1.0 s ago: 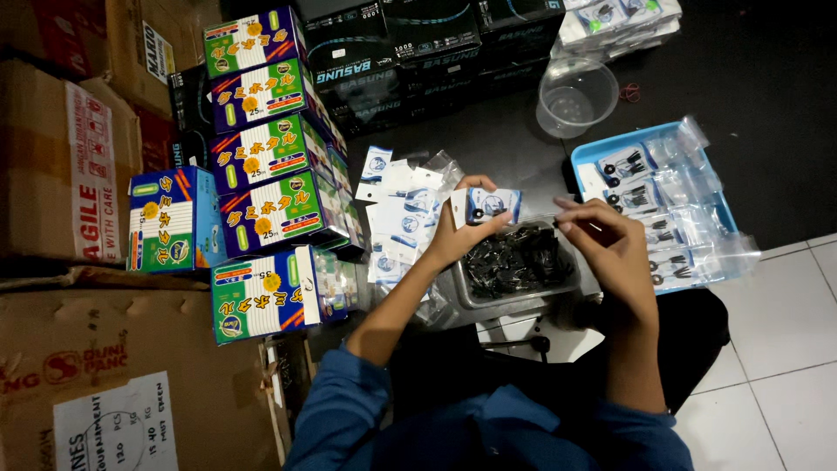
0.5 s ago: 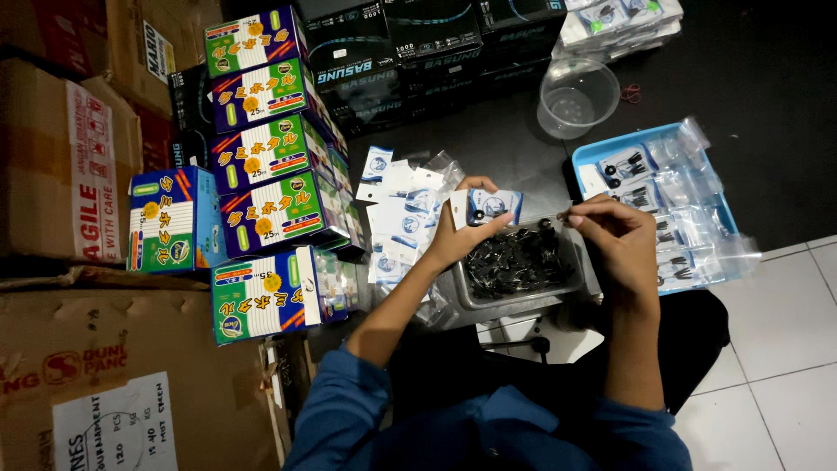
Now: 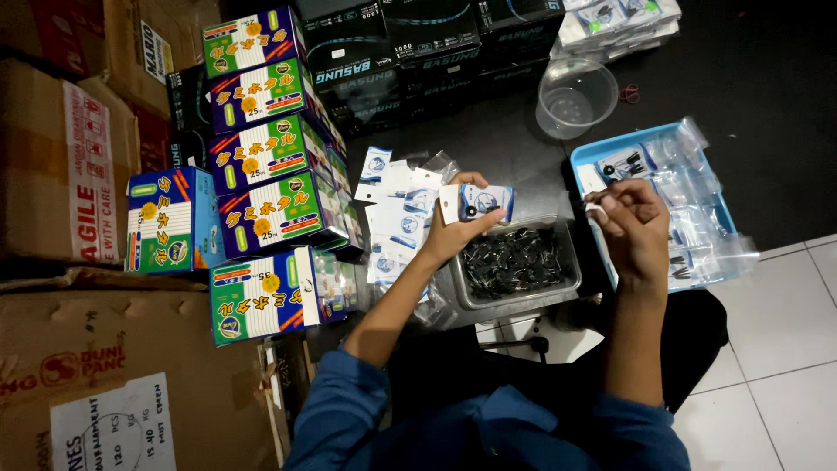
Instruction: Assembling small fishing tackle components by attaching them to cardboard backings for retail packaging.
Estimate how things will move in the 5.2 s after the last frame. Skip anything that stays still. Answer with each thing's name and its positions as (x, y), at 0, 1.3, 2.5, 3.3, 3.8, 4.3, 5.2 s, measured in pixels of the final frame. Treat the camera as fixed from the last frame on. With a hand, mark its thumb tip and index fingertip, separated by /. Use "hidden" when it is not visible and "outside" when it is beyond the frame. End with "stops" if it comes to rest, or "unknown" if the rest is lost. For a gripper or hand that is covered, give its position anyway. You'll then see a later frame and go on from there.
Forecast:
clear packet with blue and white backing card: (477, 203) (479, 204) (488, 211) (497, 219) (498, 218) (502, 219) (531, 210)
small black fishing tackle piece: (595, 198) (543, 205) (515, 208) (511, 218) (511, 214) (509, 214) (535, 205)
left hand: (503, 215)/(484, 183) (510, 218)/(490, 186) (507, 208)/(498, 187) (518, 223)/(513, 199) (511, 213)/(514, 195) (516, 217)/(520, 196) (539, 202)/(538, 190)
right hand: (603, 200)/(614, 188) (561, 209)/(585, 198) (532, 215)/(560, 219) (524, 228)/(538, 200) (529, 224)/(536, 211) (529, 223)/(533, 214) (589, 228)/(593, 174)

